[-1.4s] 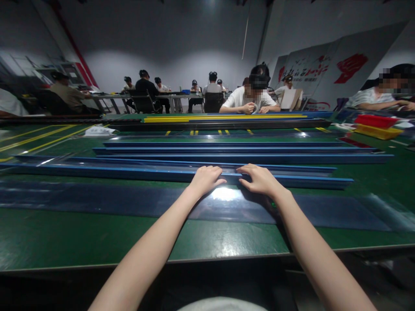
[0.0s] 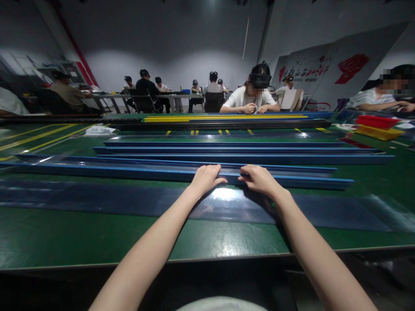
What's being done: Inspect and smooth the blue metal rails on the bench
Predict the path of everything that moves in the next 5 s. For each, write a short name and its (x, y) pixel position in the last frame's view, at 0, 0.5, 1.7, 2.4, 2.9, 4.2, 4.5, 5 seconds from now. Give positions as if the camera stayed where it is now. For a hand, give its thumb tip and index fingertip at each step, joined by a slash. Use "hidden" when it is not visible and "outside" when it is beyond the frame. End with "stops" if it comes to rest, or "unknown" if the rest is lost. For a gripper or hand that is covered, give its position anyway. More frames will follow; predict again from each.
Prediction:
right hand: (240, 177)/(242, 180) (239, 177)/(244, 177) (240, 177)/(245, 178) (240, 177)/(245, 177) (237, 179)/(238, 176) (234, 180)/(231, 173) (234, 180)/(232, 173) (233, 178)/(233, 177)

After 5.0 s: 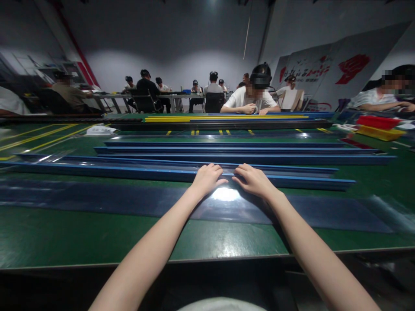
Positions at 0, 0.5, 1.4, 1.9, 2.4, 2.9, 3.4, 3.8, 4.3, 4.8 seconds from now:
long blue metal channel rail: (183, 171) (182, 171) (192, 172) (192, 172) (200, 172) (201, 172) (201, 172) (210, 172) stops
right hand: (233, 178)/(234, 178) (235, 177)/(237, 180) (245, 177)/(247, 179) (234, 178)/(239, 178) (244, 177)/(249, 179) (244, 177)/(248, 178) (238, 177)/(241, 179) (246, 176)/(249, 179) (247, 177)/(250, 179) (241, 179)/(241, 176)

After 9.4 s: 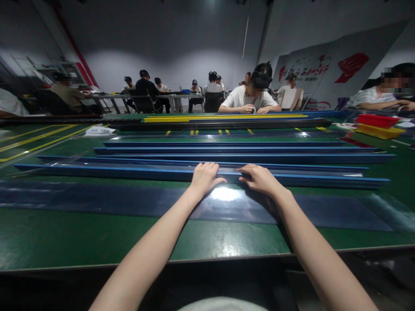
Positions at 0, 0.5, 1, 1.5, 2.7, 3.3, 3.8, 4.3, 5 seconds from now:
long blue metal channel rail: (211, 172) (211, 172) (212, 172) (211, 172) (212, 172) (211, 172) (222, 172) stops
right hand: (241, 178)/(236, 172) (242, 178)/(238, 174) (241, 178)/(238, 175) (241, 178)/(242, 178) (240, 178)/(236, 172) (236, 176)/(238, 177) (249, 174)/(250, 176) (237, 176)/(241, 176) (239, 175)/(242, 177)

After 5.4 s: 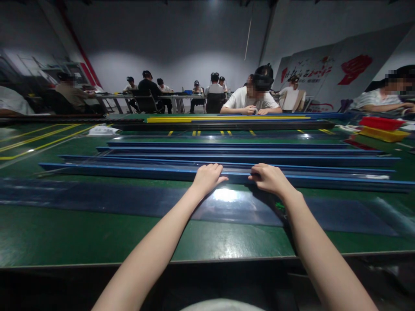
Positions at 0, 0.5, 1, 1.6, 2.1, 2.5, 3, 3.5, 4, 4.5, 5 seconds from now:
right hand: (251, 177)/(253, 178) (240, 176)/(244, 175) (241, 176)/(244, 176) (247, 175)/(250, 177) (244, 177)/(248, 176) (239, 178)/(243, 176) (240, 176)/(244, 177) (245, 176)/(249, 178) (243, 177)/(249, 176) (243, 177)/(243, 176) (243, 179)/(241, 175)

